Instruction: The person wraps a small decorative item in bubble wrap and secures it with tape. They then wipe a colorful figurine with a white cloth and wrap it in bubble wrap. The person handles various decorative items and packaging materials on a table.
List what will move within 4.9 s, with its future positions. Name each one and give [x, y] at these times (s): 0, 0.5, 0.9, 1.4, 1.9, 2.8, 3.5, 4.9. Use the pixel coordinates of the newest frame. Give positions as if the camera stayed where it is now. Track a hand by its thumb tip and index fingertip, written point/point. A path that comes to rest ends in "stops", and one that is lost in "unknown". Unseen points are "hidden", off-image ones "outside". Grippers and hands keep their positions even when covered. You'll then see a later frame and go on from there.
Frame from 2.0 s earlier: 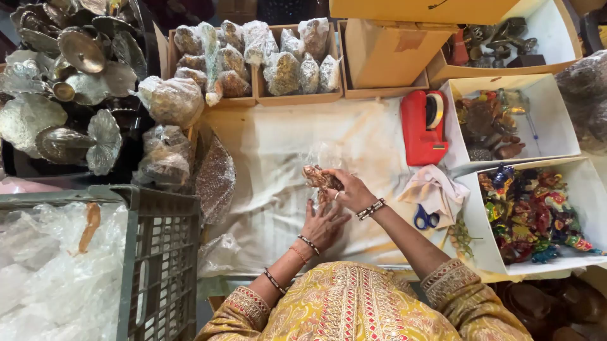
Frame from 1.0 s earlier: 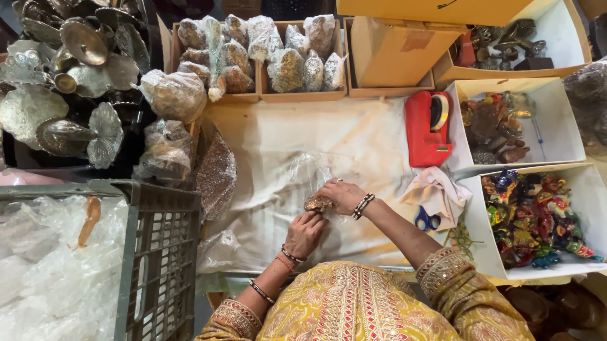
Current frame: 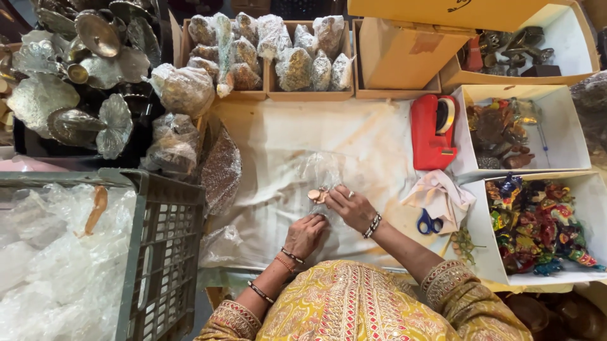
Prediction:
small copper figurine: [320, 196] [321, 202] [316, 206] [323, 204] [327, 203] [324, 204] [326, 203] [334, 200]
left hand: [322, 230]/[325, 225] [323, 232]/[325, 227] [320, 231]/[324, 225] [323, 219]/[320, 213] [324, 206]/[320, 203] [320, 223]/[318, 221] [318, 210]/[309, 210] [324, 209]/[324, 206]
right hand: [337, 204]/[328, 195] [332, 214]/[325, 197] [328, 215]/[320, 196] [334, 216]/[329, 196] [332, 216]/[333, 203] [339, 209]/[336, 204] [337, 211]/[337, 206] [347, 203]/[342, 196]

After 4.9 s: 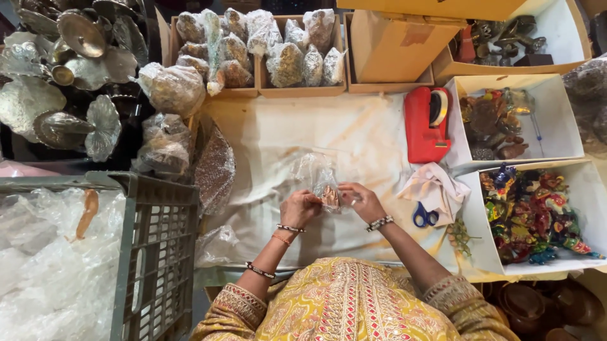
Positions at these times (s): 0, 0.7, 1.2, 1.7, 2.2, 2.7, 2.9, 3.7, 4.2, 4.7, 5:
clear bubble wrap sheet: [321, 180] [319, 179] [313, 183] [329, 185] [326, 196] [329, 197] [336, 197] [328, 197] [326, 197] [326, 207] [326, 207]
left hand: [320, 205]/[320, 202] [320, 207]/[321, 203] [299, 174]/[274, 163] [328, 188]/[323, 189] [330, 217]/[335, 206] [338, 230]/[339, 208] [337, 231]/[340, 209] [336, 232]/[340, 210] [335, 227]/[338, 212] [324, 250]/[328, 244] [314, 231]/[321, 221]
right hand: [342, 199]/[337, 192] [340, 198]/[343, 194] [332, 206]/[330, 204] [332, 205]/[332, 193] [340, 206]/[331, 183] [344, 198]/[346, 194] [361, 192]/[359, 191] [338, 189]/[340, 190] [344, 207]/[328, 194] [339, 204]/[329, 194] [339, 205]/[328, 195]

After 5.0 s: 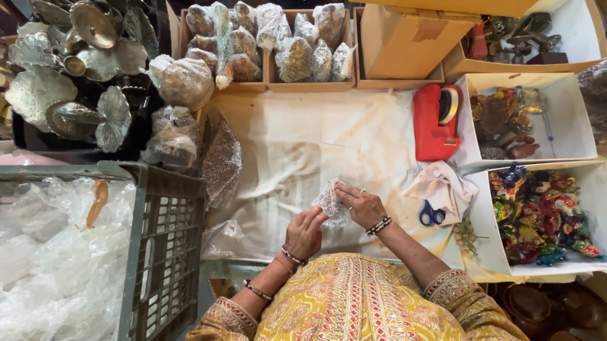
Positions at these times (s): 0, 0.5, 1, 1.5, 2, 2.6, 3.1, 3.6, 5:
small copper figurine: [329, 202] [329, 202] [329, 204] [327, 201] [339, 191] [343, 204] [345, 206] [346, 204] [322, 189]
clear bubble wrap sheet: [332, 204] [332, 204] [331, 204] [327, 201] [336, 190] [341, 205] [344, 207] [345, 206] [320, 189]
left hand: [320, 227]/[327, 218] [329, 233]/[335, 226] [327, 236]/[334, 227] [316, 224]/[321, 219] [315, 203]/[297, 169] [325, 204]/[330, 195] [321, 205]/[327, 197] [324, 203]/[331, 196] [305, 193]/[312, 186]
right hand: [345, 202]/[334, 191] [343, 202]/[334, 192] [354, 214]/[333, 194] [346, 205]/[334, 188] [352, 201]/[351, 184] [353, 203]/[346, 197] [356, 198]/[347, 197] [359, 193]/[349, 194] [337, 200]/[339, 183]

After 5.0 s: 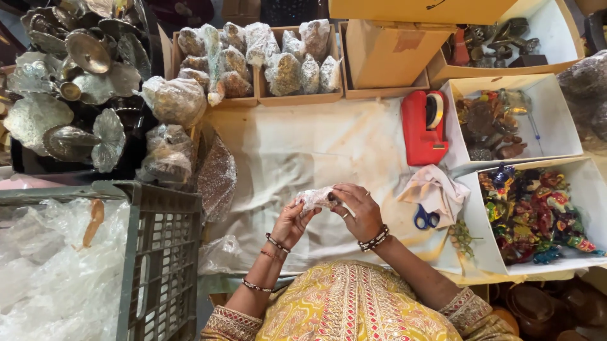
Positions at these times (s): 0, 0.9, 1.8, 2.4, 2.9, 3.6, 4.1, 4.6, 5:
small copper figurine: [318, 199] [324, 201] [326, 203] [332, 199] [333, 209] [335, 199] [346, 200] stops
clear bubble wrap sheet: [316, 199] [323, 201] [325, 203] [332, 199] [333, 209] [334, 196] [345, 198] stops
left hand: [302, 203]/[309, 196] [307, 203]/[316, 196] [311, 203]/[318, 196] [319, 200]/[320, 195] [331, 212]/[333, 207] [338, 197]/[334, 191] [336, 202]/[338, 198] [344, 203]/[345, 199] [348, 205]/[345, 189]
right hand: [332, 209]/[333, 191] [341, 210]/[341, 201] [343, 212]/[338, 198] [343, 215]/[342, 190] [336, 216]/[332, 199] [346, 210]/[343, 193] [353, 203]/[348, 193] stops

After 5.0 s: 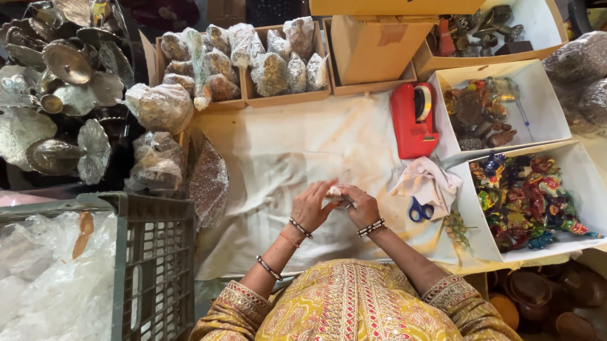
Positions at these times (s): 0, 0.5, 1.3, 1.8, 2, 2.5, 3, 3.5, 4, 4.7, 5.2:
left hand: [338, 201]/[335, 185] [338, 200]/[340, 196] [342, 197]/[343, 188] [344, 203]/[343, 194] [342, 202]/[344, 190] [343, 202]/[342, 186] [344, 200]/[345, 194] stops
right hand: [346, 200]/[339, 189] [345, 198]/[341, 187] [347, 196]/[346, 185] [350, 204]/[345, 188] [347, 202]/[346, 187] [348, 199]/[347, 192] [349, 198]/[350, 196] [357, 200]/[355, 191] [351, 203]/[348, 196] [349, 203]/[350, 199] [437, 137]/[437, 133]

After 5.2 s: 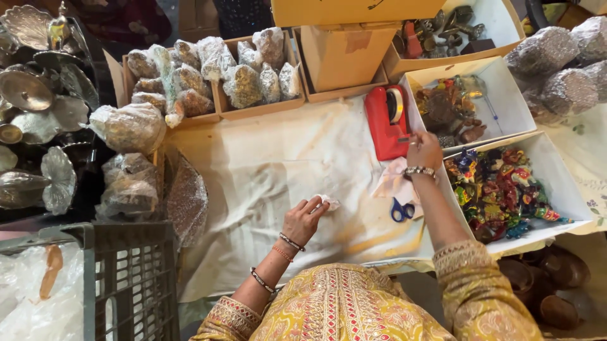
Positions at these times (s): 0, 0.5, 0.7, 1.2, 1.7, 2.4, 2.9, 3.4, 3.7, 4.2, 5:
clear bubble wrap sheet: [327, 203] [326, 204] [326, 203] [326, 204] [327, 204] [323, 200] [324, 199] [326, 199] [331, 205] [330, 205] [315, 198]
left hand: [316, 213]/[327, 203] [315, 214]/[325, 206] [315, 214]/[326, 206] [315, 213]/[326, 205] [316, 213]/[325, 206] [324, 210]/[321, 204] [323, 210]/[327, 202] [320, 213]/[329, 202] [321, 215]/[327, 197] [327, 212]/[327, 193] [302, 204]/[308, 202]
right hand: [413, 139]/[413, 135] [401, 128]/[404, 131] [405, 132]/[405, 134] [409, 143]/[409, 144] [407, 154]/[409, 153] [330, 204]/[330, 206] [330, 209]/[333, 208] [335, 210]/[335, 205] [347, 212]/[353, 205] [350, 214]/[351, 211] [318, 219]/[328, 190]

